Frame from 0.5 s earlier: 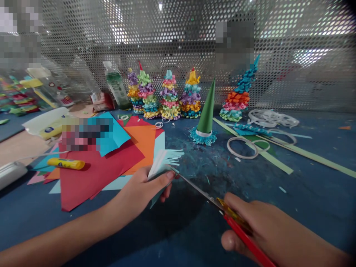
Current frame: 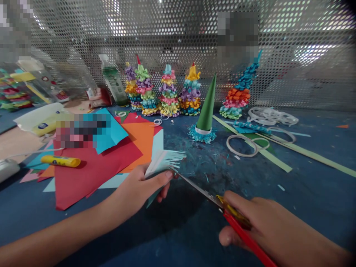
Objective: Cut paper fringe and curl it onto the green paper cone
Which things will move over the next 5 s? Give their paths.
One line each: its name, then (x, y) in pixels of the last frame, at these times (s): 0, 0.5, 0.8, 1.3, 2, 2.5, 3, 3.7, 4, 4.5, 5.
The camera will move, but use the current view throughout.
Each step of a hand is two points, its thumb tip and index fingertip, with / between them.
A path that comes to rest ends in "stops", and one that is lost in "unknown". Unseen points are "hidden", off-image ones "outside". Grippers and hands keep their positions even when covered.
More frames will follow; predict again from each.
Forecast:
red and yellow handled scissors: (222, 208) (222, 205) (220, 202) (220, 204) (220, 205) (221, 201) (220, 201) (219, 202) (219, 204) stops
left hand: (174, 174)/(166, 188) (178, 175)/(174, 186) (178, 175)/(175, 186) (180, 178)/(176, 189) (170, 168)/(163, 185) (172, 171)/(162, 188) (175, 171)/(171, 182) (179, 175)/(174, 186) (180, 180)/(176, 192) (178, 178)/(176, 192) (175, 169)/(166, 182)
right hand: (219, 230)/(231, 227) (223, 226)/(228, 218) (219, 216)/(229, 218) (219, 213)/(227, 215) (217, 230)/(227, 222) (221, 217)/(228, 216) (218, 220)/(228, 216) (221, 215)/(227, 217) (223, 221)/(227, 220) (223, 223)/(229, 221) (222, 228)/(231, 222)

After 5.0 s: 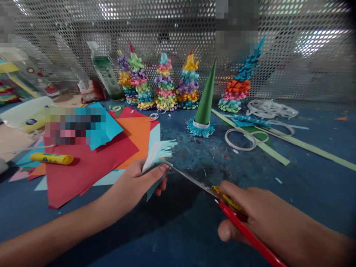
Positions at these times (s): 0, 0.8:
left hand: (171, 164)/(162, 178) (173, 173)/(165, 182)

